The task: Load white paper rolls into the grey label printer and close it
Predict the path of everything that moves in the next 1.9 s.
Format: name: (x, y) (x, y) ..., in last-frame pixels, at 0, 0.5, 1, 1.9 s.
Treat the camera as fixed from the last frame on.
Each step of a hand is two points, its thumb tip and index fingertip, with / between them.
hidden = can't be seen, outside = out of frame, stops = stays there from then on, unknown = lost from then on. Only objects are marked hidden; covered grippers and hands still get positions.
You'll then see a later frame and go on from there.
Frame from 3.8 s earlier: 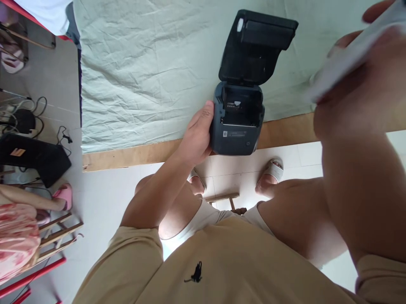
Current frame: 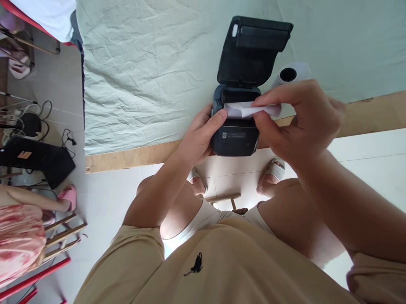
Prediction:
white paper roll with narrow core: (244, 110) (238, 116) hidden hidden
left hand: (228, 104)/(229, 113) (239, 126)/(227, 111) (239, 131)/(227, 113) (225, 107)/(229, 102)
right hand: (257, 107)/(250, 109) (252, 133)/(253, 124) (273, 113)/(280, 97) (240, 119)/(248, 82)

